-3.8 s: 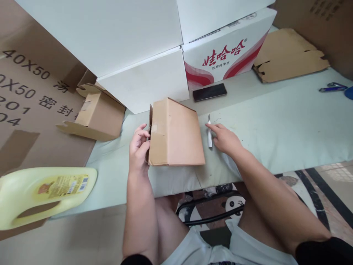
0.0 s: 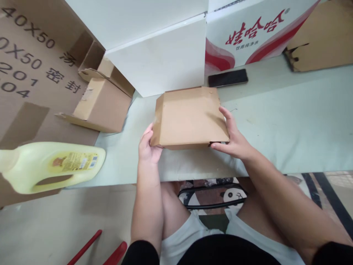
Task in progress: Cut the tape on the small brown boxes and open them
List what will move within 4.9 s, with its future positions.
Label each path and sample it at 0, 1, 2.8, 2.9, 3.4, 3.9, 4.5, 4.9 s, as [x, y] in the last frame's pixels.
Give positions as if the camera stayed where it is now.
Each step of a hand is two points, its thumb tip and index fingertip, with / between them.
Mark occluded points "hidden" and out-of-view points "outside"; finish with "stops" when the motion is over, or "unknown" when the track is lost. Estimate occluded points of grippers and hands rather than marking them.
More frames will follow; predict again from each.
small brown cardboard box: [189, 118] [190, 125] [202, 154] [206, 154] [181, 112] [330, 39] outside [326, 31]
right hand: [208, 145]/[215, 108] [223, 130]/[218, 116] [229, 122]/[232, 128] [231, 120]/[232, 127] [248, 121]/[222, 125] [286, 112]/[288, 110] [352, 87]/outside [308, 88]/[328, 76]

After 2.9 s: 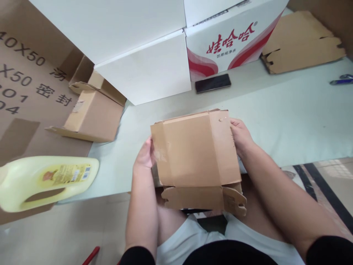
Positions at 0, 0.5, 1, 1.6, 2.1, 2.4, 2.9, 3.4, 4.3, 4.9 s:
small brown cardboard box: [196, 156] [170, 118] [285, 49] [348, 33] [291, 40] stops
black smartphone: [213, 83] [213, 83] [213, 83] [213, 83] [213, 83] [210, 83] [210, 93] [211, 95] [212, 88] [212, 88]
left hand: [155, 139]/[161, 133] [138, 130]/[136, 127] [143, 131]/[136, 124] [152, 131]/[151, 128] [157, 131]/[157, 132] [158, 130]/[158, 131] [158, 129]/[157, 130] [157, 130]/[157, 131] [151, 132]/[151, 132] [84, 126]/[55, 127]
right hand: [214, 122]/[218, 128] [227, 123]/[208, 127] [259, 112]/[263, 110] [317, 86]/[329, 78] [284, 88]/[298, 77] [218, 95]/[217, 87] [202, 102]/[202, 90] [202, 104]/[203, 92] [193, 145]/[189, 139] [187, 157]/[183, 153]

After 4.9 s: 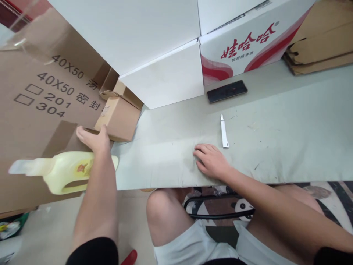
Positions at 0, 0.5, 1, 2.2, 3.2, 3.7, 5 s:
small brown cardboard box: [118, 119] [122, 119] [147, 127] [186, 129] [185, 130] [187, 136] [187, 135]
left hand: [109, 127]/[88, 128] [125, 130]/[109, 127] [134, 140]/[107, 130] [154, 136]/[140, 124] [154, 138]/[150, 128] [163, 150]/[159, 145] [156, 144]/[147, 135]
right hand: [198, 160]/[194, 156] [198, 160]/[194, 156] [198, 153]/[193, 147] [224, 121]/[227, 107] [227, 125]/[219, 126] [231, 132]/[221, 135] [228, 134]/[207, 129]

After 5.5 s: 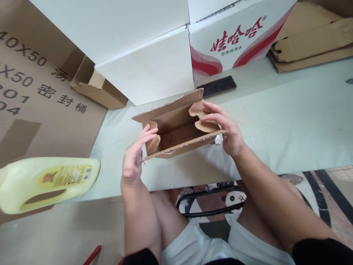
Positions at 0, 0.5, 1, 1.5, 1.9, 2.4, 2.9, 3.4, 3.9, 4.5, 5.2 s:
white utility knife: [219, 138] [219, 138] [219, 138] [219, 138] [219, 138] [219, 138] [219, 138] [219, 138] [219, 138] [213, 127] [242, 127]
small brown cardboard box: [178, 129] [176, 129] [179, 129] [179, 128] [165, 117] [169, 106] [184, 118] [178, 121] [176, 121] [178, 121] [200, 126]
left hand: [131, 172]/[158, 138] [161, 144]/[132, 117] [160, 141]/[155, 127] [171, 148]/[163, 127] [143, 136]/[134, 122] [150, 126]/[166, 124] [174, 136]/[175, 133] [180, 144]/[180, 129] [178, 146]/[181, 130] [186, 149]/[183, 132] [218, 162]/[216, 142]
right hand: [225, 123]/[200, 124] [204, 130]/[208, 102] [203, 128]/[198, 112] [206, 126]/[201, 106] [211, 119]/[202, 106] [198, 134]/[191, 112] [206, 131]/[194, 113] [197, 136]/[189, 120] [193, 137]/[187, 124] [212, 133]/[213, 118] [219, 112]/[217, 118]

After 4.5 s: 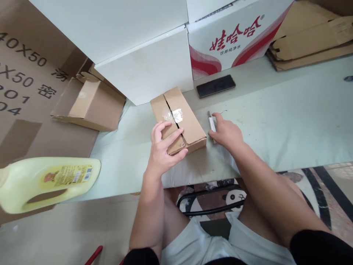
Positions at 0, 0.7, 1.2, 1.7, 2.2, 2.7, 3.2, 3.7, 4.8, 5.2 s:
white utility knife: [212, 126] [239, 123] [240, 127] [234, 126] [230, 130] [228, 134] [226, 133] [229, 135] [266, 149] [257, 112]
small brown cardboard box: [178, 120] [199, 124] [199, 124] [198, 125] [198, 125] [198, 126] [198, 126] [198, 126] [202, 124] [188, 120]
left hand: [185, 148]/[183, 131] [218, 160]/[215, 140] [214, 161]/[209, 142] [216, 163]/[210, 142] [214, 162]/[211, 142] [214, 162]/[211, 142] [214, 161]/[211, 143] [215, 161]/[212, 142] [214, 161]/[209, 141] [188, 151]/[184, 134]
right hand: [212, 132]/[212, 117] [218, 109]/[216, 116] [216, 118]/[214, 115] [212, 122]/[216, 123] [211, 127]/[215, 127] [211, 128]/[218, 128] [210, 130]/[214, 128] [210, 131]/[216, 131] [236, 134]/[241, 135] [240, 103]/[243, 99]

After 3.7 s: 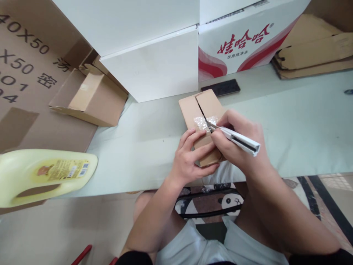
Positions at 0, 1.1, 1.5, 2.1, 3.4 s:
white utility knife: [236, 138] [276, 154] [263, 117] [213, 129] hidden
small brown cardboard box: [203, 127] [208, 125] [194, 120] [173, 114] [181, 113]
left hand: [218, 163]/[216, 144] [217, 163]/[214, 143] [191, 152]/[189, 134] [151, 133]/[152, 133] [151, 130]/[159, 128]
right hand: [217, 133]/[223, 133] [246, 137]/[251, 138] [247, 107]/[250, 103] [215, 134]/[208, 123] [200, 136]/[199, 118]

